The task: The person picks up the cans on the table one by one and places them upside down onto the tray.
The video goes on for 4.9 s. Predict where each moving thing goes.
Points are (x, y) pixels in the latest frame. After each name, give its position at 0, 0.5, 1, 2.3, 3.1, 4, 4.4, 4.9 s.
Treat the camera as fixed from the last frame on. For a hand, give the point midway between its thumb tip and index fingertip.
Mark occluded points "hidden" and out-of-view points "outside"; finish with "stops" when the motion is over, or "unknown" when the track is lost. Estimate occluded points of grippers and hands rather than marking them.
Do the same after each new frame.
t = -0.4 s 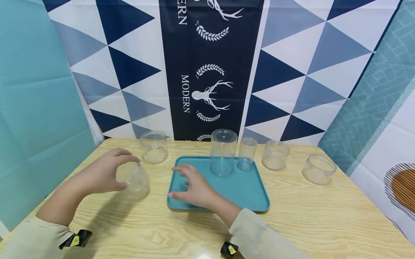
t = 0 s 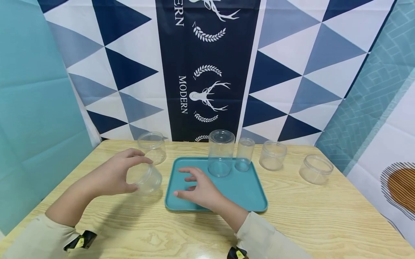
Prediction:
small clear plastic jar: (147, 179) (159, 180) (173, 175) (193, 173) (205, 165) (200, 160) (196, 158) (190, 153)
left hand: (152, 176) (166, 179) (178, 178) (191, 177) (176, 175) (176, 183) stops
right hand: (182, 181) (191, 177) (200, 169) (210, 164) (222, 154) (215, 149) (206, 149) (199, 145)

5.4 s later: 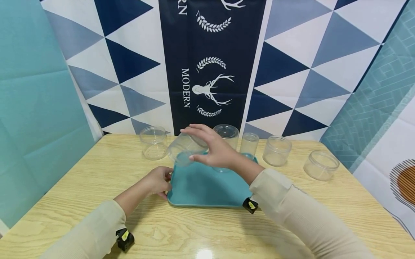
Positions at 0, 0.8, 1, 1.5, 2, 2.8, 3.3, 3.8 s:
small clear plastic jar: (187, 148) (189, 154) (188, 156) (190, 158) (191, 157) (192, 160) (193, 157) (195, 157)
left hand: (179, 181) (179, 181) (179, 182) (179, 180) (179, 180) (180, 183) (179, 179) (176, 169)
right hand: (192, 144) (192, 153) (190, 156) (191, 157) (191, 156) stops

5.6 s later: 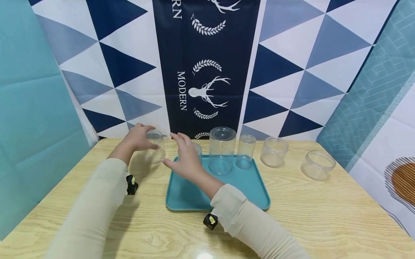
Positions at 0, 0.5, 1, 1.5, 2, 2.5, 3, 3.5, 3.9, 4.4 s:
wide clear plastic jar: (152, 147) (151, 147) (147, 149) (147, 150) (148, 152) (154, 157) (156, 160) (163, 162) (174, 164) (190, 167)
left hand: (163, 137) (167, 134) (164, 141) (164, 141) (164, 143) (166, 146) (166, 151) (170, 157) (179, 161) (195, 165)
right hand: (173, 146) (180, 142) (186, 140) (191, 140) (198, 145) (208, 150) (219, 155) (227, 161) (223, 167) (225, 161)

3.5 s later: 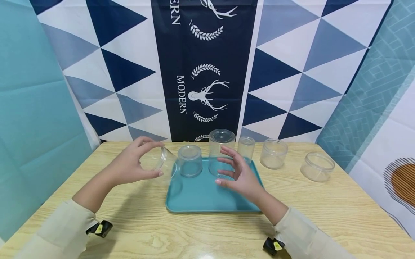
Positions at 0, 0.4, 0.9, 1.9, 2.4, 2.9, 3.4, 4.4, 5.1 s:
wide clear plastic jar: (162, 164) (173, 166) (189, 169) (209, 173) (215, 171) (226, 169) (237, 162) (246, 168) (246, 176)
left hand: (169, 159) (179, 163) (194, 167) (212, 175) (207, 173) (200, 175) (196, 178) (180, 181) (176, 191)
right hand: (225, 163) (222, 169) (223, 163) (225, 169) (232, 167) (242, 164) (252, 156) (261, 162) (259, 172)

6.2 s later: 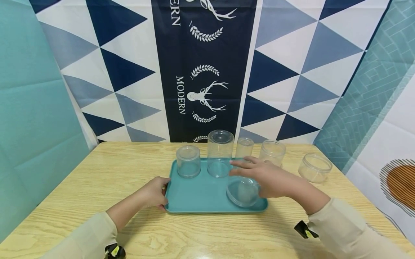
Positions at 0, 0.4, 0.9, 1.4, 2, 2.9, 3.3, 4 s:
left hand: (175, 192) (176, 192) (176, 192) (178, 191) (189, 187) (213, 187) (221, 188) (231, 184)
right hand: (252, 182) (250, 182) (249, 183) (252, 184) (256, 182) (269, 167) (278, 159) (280, 151)

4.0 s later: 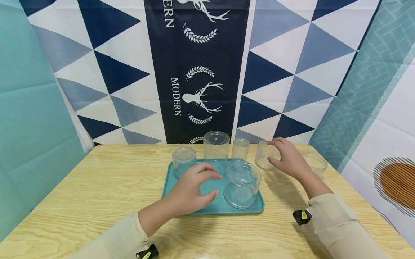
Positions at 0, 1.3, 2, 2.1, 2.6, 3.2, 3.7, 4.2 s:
small clear plastic jar: (268, 155) (266, 155) (267, 158) (268, 158) (272, 156) (279, 154) (279, 154) (259, 157)
left hand: (226, 185) (236, 167) (239, 159) (239, 158) (242, 155) (244, 154) (239, 150) (234, 147)
right hand: (275, 151) (266, 149) (271, 152) (272, 152) (278, 152) (285, 151) (285, 152) (267, 160)

